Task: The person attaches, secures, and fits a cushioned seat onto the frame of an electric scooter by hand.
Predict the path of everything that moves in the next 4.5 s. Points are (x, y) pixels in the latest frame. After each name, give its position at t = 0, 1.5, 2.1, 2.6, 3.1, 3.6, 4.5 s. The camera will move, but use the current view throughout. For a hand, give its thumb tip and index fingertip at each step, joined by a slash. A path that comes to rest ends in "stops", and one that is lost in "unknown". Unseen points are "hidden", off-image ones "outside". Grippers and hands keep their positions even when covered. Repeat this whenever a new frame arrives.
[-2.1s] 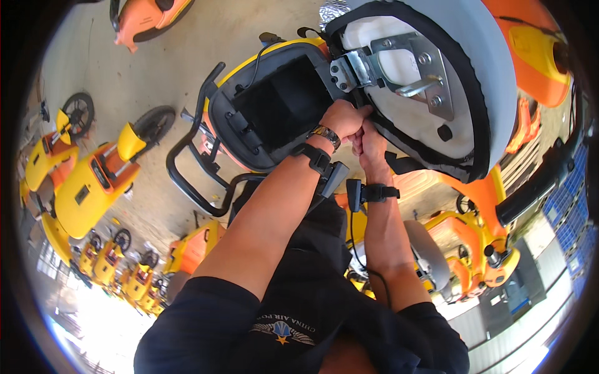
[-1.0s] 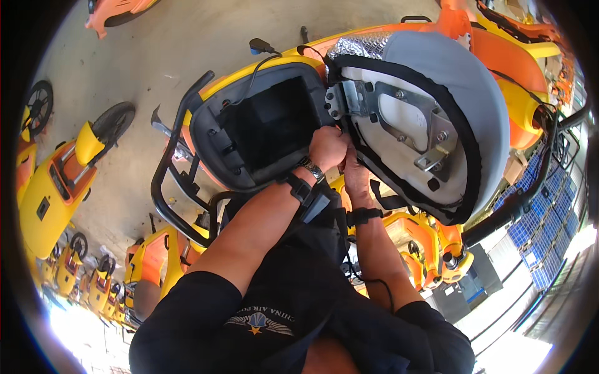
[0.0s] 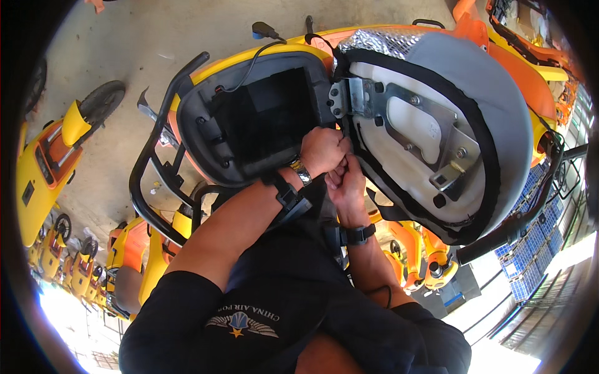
scooter seat with grey and silver cover: (431, 131) (424, 127) (420, 128) (423, 133) (422, 133) (405, 131) (415, 130)
left hand: (348, 138)/(339, 148) (348, 76)/(332, 61) (326, 64)/(317, 57) (332, 67)/(319, 62) (333, 72)/(320, 69) (340, 130)/(323, 145) (341, 135)/(326, 142)
right hand: (349, 151)/(348, 164) (334, 117)/(346, 99) (314, 57)/(327, 49) (323, 59)/(324, 53) (318, 98)/(324, 83) (344, 130)/(334, 141) (345, 144)/(336, 157)

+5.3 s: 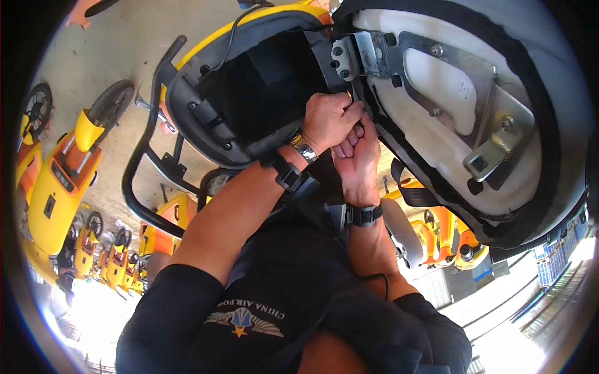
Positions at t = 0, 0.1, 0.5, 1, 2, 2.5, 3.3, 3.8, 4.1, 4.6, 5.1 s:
scooter seat with grey and silver cover: (463, 112) (439, 96) (413, 54) (486, 256) (297, 119) (272, 111) (292, 104) (334, 115) (312, 106) (267, 96) (265, 101)
left hand: (364, 105)/(352, 118) (353, 105)/(342, 112) (346, 82)/(338, 86) (140, 292)/(222, 71) (301, 161)/(329, 135) (312, 158)/(332, 140) (335, 26)/(319, 12) (338, 44)/(339, 17) (338, 47)/(332, 24) (268, 27)/(247, 25) (204, 61)/(195, 66)
right hand: (365, 114)/(363, 129) (356, 115)/(353, 129) (355, 127)/(347, 128) (340, 205)/(380, 168) (377, 57)/(382, 30) (299, 9)/(296, 12) (352, 90)/(346, 72) (351, 74)/(365, 55) (350, 83)/(364, 60) (366, 68)/(360, 57) (295, 156)/(306, 133)

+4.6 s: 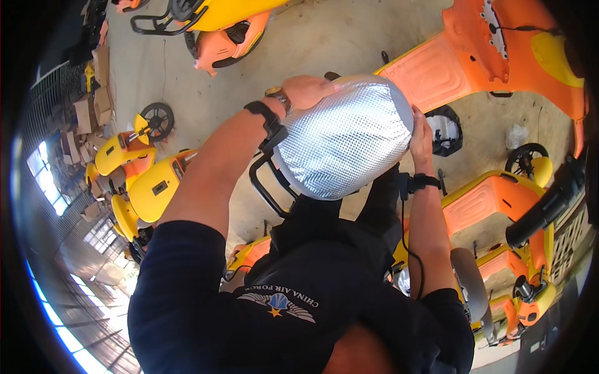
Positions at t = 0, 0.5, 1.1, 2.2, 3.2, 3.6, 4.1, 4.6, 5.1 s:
scooter seat with grey and silver cover: (343, 137) (346, 135) (338, 139) (330, 140) (397, 107) (423, 82) (439, 91) (439, 88) (426, 90)
left hand: (340, 91)/(330, 91) (304, 113)/(299, 117) (357, 179)/(345, 151) (330, 208)/(319, 186) (347, 121)/(337, 77) (313, 106)/(311, 94) (369, 94)/(368, 82) (400, 52)/(392, 62) (373, 52)/(367, 48)
right hand: (417, 114)/(416, 107) (369, 186)/(380, 171) (356, 130)/(355, 101) (349, 92)/(354, 65) (409, 185)/(452, 136) (467, 156)/(485, 140) (423, 165)/(440, 149) (403, 201)/(413, 185) (406, 199)/(408, 188)

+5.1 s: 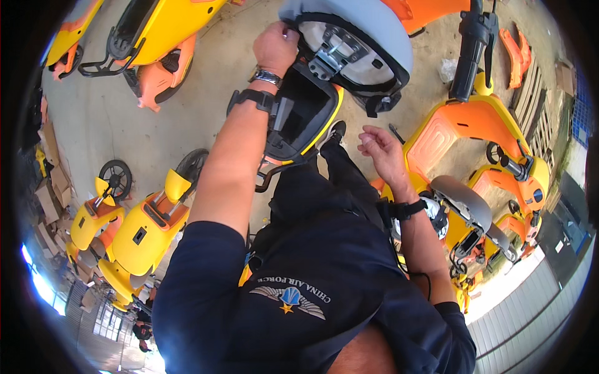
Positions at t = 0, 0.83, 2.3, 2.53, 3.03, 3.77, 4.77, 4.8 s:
scooter seat with grey and silver cover: (348, 45) (309, 28) (355, 35) (357, 32) (351, 27) (358, 35) (373, 39) (371, 37)
left hand: (295, 29)/(290, 29) (262, 38)/(265, 35) (309, 60)/(314, 63) (340, 65)/(344, 66) (324, 64)/(321, 59) (308, 93)/(320, 83) (383, 61)/(410, 51) (383, 60)/(409, 50)
right hand: (367, 137)/(365, 130) (387, 148)/(383, 142) (327, 90)/(332, 92) (321, 64)/(323, 64) (316, 95)/(326, 93) (360, 100)/(373, 107) (409, 56)/(397, 56) (407, 49)/(392, 50)

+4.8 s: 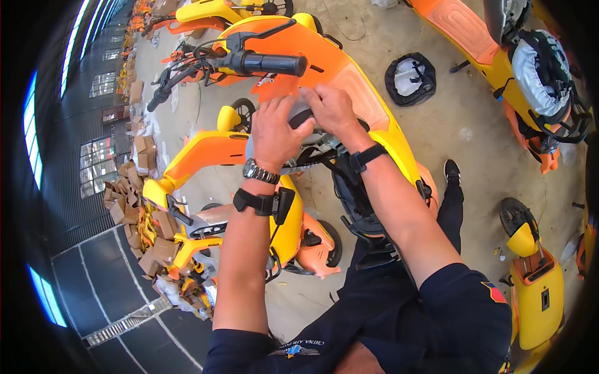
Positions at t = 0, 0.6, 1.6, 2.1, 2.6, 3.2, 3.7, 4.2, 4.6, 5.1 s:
scooter seat with grey and silver cover: (292, 129) (292, 132) (302, 133) (306, 129) (300, 136) (305, 124) (309, 124) (308, 126) (311, 126) (318, 131)
left hand: (311, 121)/(299, 100) (310, 116)/(297, 95) (320, 106)/(306, 99) (318, 108)/(305, 92) (328, 112)/(315, 97) (312, 149)/(293, 155) (300, 169)/(291, 160) (302, 167)/(289, 165) (295, 169)/(285, 163) (296, 159)/(293, 160)
right hand: (307, 93)/(315, 102) (303, 93)/(315, 105) (329, 95)/(327, 93) (302, 78)/(307, 92) (305, 89)/(305, 95) (327, 72)/(338, 85) (333, 70)/(344, 86) (333, 69)/(345, 83) (335, 69)/(344, 86) (349, 74)/(359, 91)

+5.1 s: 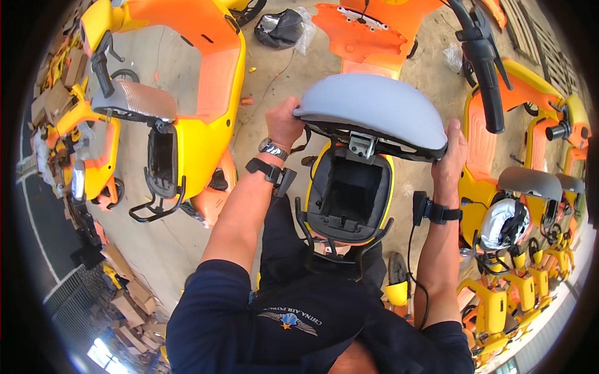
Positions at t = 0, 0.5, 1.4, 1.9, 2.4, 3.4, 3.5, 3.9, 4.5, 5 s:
scooter seat with grey and silver cover: (372, 114) (378, 109) (381, 116) (397, 119) (398, 115) (401, 122) (405, 122) (399, 119) (393, 104) (393, 113)
left hand: (303, 107)/(301, 106) (310, 114)/(315, 108) (363, 165)/(377, 159) (420, 143)/(432, 126) (422, 134)/(437, 116) (429, 135)/(427, 124) (433, 138)/(428, 127) (421, 130)/(438, 110) (419, 123)/(435, 106) (432, 123)/(447, 115)
right hand: (458, 122)/(444, 135) (465, 129)/(450, 134) (407, 148)/(419, 140) (419, 129)/(416, 125) (429, 99)/(406, 91) (411, 139)/(430, 126) (417, 135)/(428, 125) (433, 116)/(426, 115) (427, 93)/(405, 107) (438, 102)/(416, 111)

